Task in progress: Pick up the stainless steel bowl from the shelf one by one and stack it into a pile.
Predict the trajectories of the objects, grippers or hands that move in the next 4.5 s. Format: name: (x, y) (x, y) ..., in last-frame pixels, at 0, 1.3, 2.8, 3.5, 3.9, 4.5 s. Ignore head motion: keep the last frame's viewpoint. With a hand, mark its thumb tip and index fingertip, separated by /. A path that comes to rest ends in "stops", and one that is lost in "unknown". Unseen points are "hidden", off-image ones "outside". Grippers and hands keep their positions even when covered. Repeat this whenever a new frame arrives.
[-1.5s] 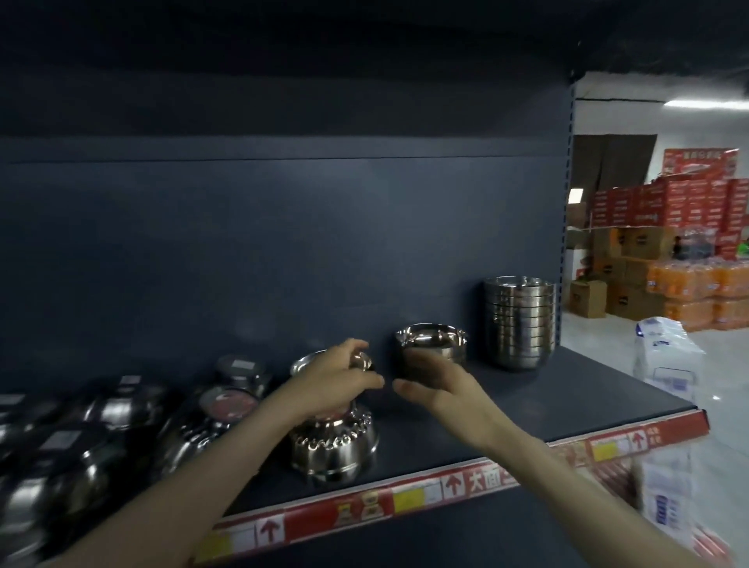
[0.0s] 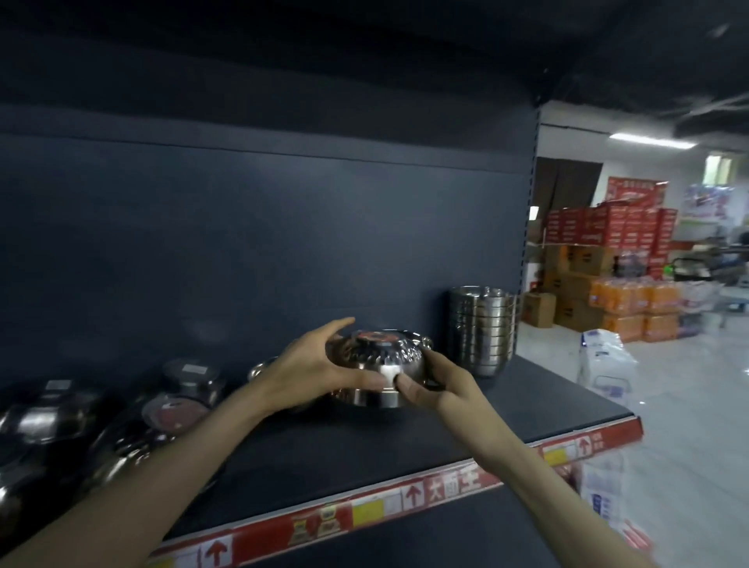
embossed steel bowl with red sticker: (378, 367) (535, 299) (517, 340) (499, 272) (488, 254) (484, 288)
left hand: (388, 386)/(359, 317) (519, 359)/(472, 272) (496, 365)/(478, 318) (480, 294)/(480, 263) (472, 277)/(467, 246) (474, 296)/(459, 278)
right hand: (400, 378)/(401, 371) (593, 306)/(549, 312) (536, 368)/(547, 315) (507, 297)/(532, 261) (490, 274)/(518, 242) (490, 296)/(504, 281)

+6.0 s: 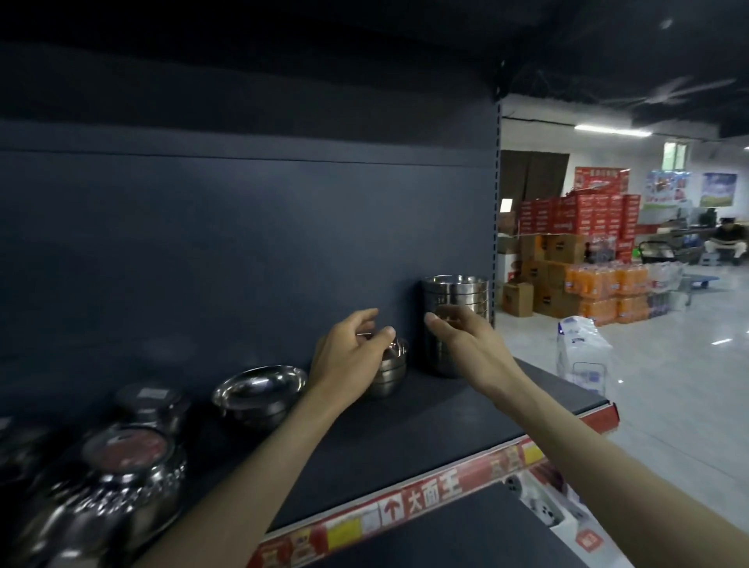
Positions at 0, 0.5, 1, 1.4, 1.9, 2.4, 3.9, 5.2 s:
embossed steel bowl with red sticker: (115, 483) (115, 483) (120, 478) (127, 478) (167, 440) (318, 395) (393, 371) (373, 339)
left hand: (386, 324)/(374, 303) (224, 401)/(216, 362) (91, 494)/(48, 435) (105, 551)/(67, 462) (155, 509)/(109, 406) (324, 448)/(292, 375) (376, 446)/(317, 320) (357, 355)/(338, 322)
right hand: (430, 311)/(434, 306) (313, 382)/(319, 365) (133, 535)/(180, 443) (118, 543)/(159, 463) (173, 503)/(216, 409) (341, 448)/(373, 363) (455, 310)/(424, 347) (390, 359)/(411, 330)

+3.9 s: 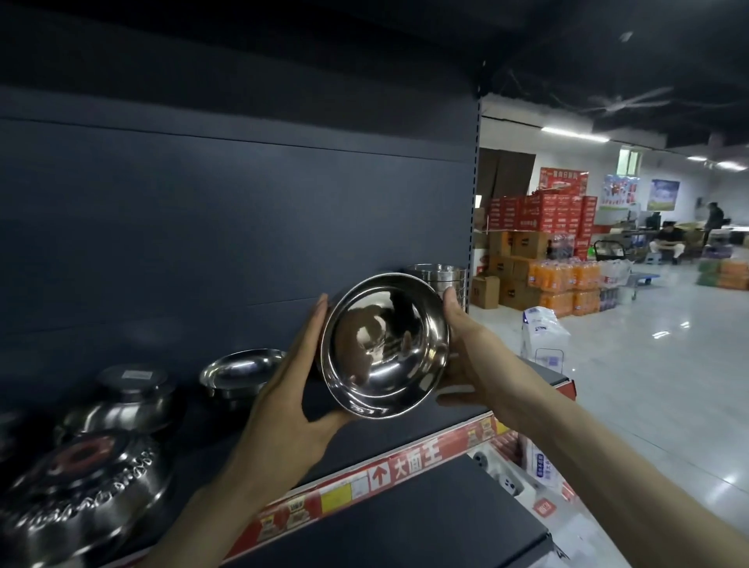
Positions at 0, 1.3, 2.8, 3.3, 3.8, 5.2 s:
embossed steel bowl with red sticker: (385, 345) (362, 319) (357, 325) (355, 328) (355, 327) (350, 320)
embossed steel bowl with red sticker: (82, 494) (82, 494) (82, 494) (82, 494) (82, 494) (69, 513)
left hand: (371, 412)/(319, 295) (348, 333)/(328, 303) (352, 340)/(329, 319) (348, 342)/(336, 324) (347, 345)/(335, 322) (118, 438)/(105, 406)
right hand: (445, 288)/(411, 325) (378, 338)/(397, 311) (378, 330)/(392, 313) (378, 341)/(382, 322) (376, 338)/(393, 320) (158, 462)/(164, 432)

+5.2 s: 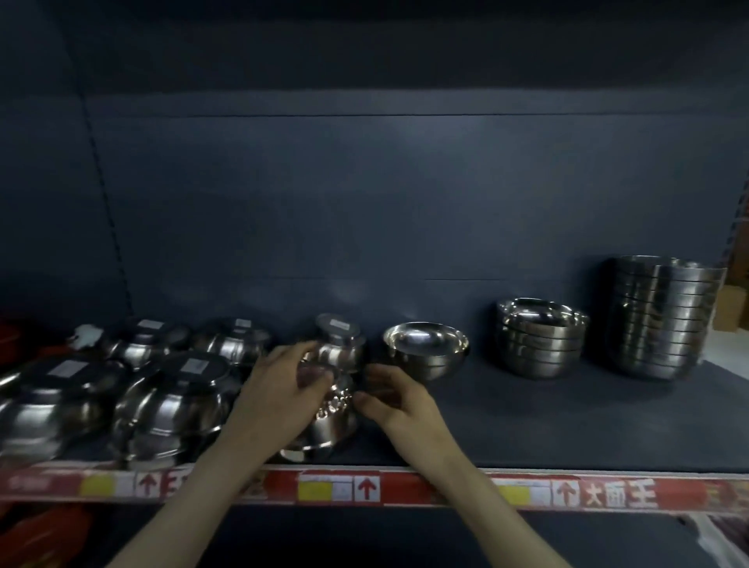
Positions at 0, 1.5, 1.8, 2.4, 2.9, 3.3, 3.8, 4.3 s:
embossed steel bowl with red sticker: (318, 419) (566, 354) (594, 351) (584, 338) (598, 348) (584, 349) (568, 355) (555, 325)
left hand: (334, 371)/(325, 343) (556, 337)/(539, 306) (590, 330)/(583, 308) (613, 376)/(540, 282) (558, 406)/(559, 298) (567, 433)/(532, 299) (559, 363)/(544, 332) (555, 329)/(526, 303)
right hand: (357, 400)/(362, 377) (591, 404)/(628, 328) (621, 399)/(661, 322) (622, 378)/(639, 320) (711, 306)/(641, 341) (705, 308)/(623, 316) (616, 391)/(636, 313) (586, 350)/(604, 315)

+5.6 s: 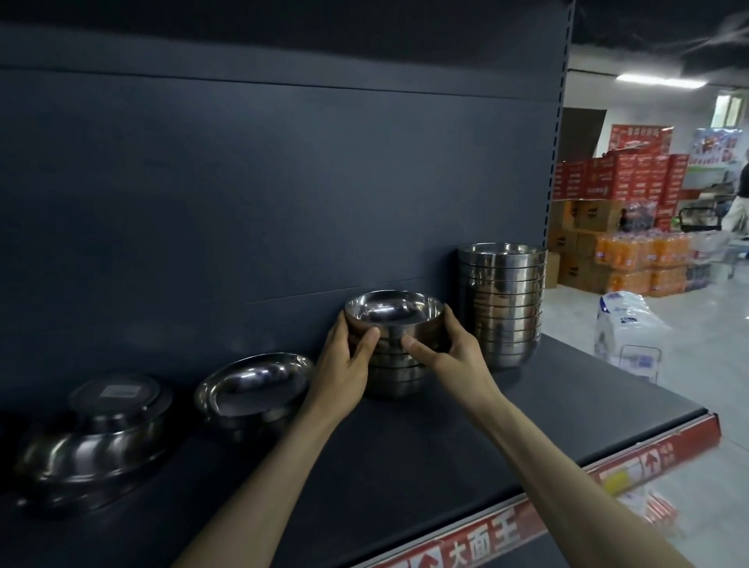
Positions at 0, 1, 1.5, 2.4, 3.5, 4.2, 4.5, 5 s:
smooth steel bowl with barcode label: hidden hidden outside outside outside (56, 456) (135, 429) (178, 397)
left hand: (374, 328)/(364, 306) (362, 359)/(342, 326) (209, 456)/(207, 397) outside outside outside (74, 532)/(65, 378) (158, 565)/outside
right hand: (405, 341)/(415, 314) (416, 357)/(425, 335) (260, 441)/(277, 387) outside outside (131, 467)/(181, 368) (176, 490)/(238, 355) (283, 362)/(262, 395)

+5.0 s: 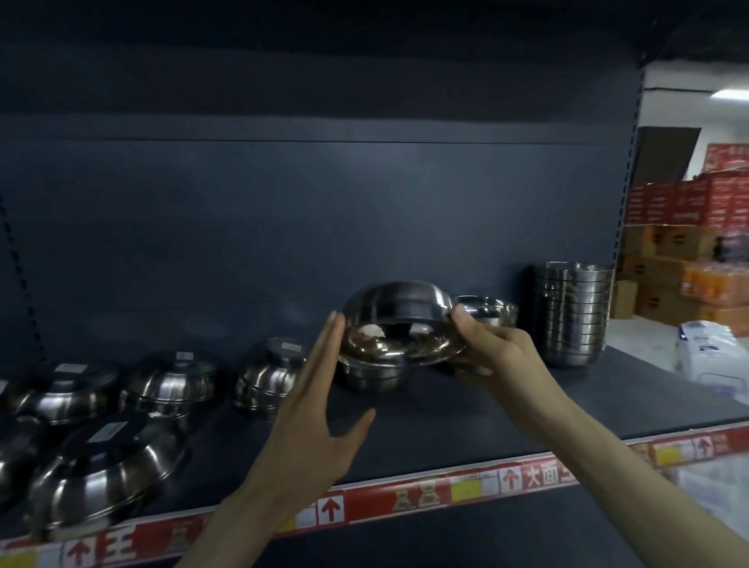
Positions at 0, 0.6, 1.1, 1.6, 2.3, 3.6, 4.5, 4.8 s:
smooth steel bowl with barcode label: (400, 324) (393, 340) (386, 346) (384, 316) (379, 337) (379, 346) (367, 350) (367, 350)
left hand: (379, 413)/(342, 312) (389, 421)/(334, 310) (373, 371)/(368, 333) (367, 341)/(346, 303) (363, 354)/(343, 325) (366, 362)/(352, 345) (120, 446)/(99, 401) (96, 463)/(61, 439)
right hand: (454, 311)/(428, 335) (467, 309)/(417, 339) (415, 367)/(411, 336) (402, 345)/(425, 311) (391, 361)/(417, 326) (395, 367)/(415, 350) (174, 432)/(188, 408) (116, 486)/(152, 419)

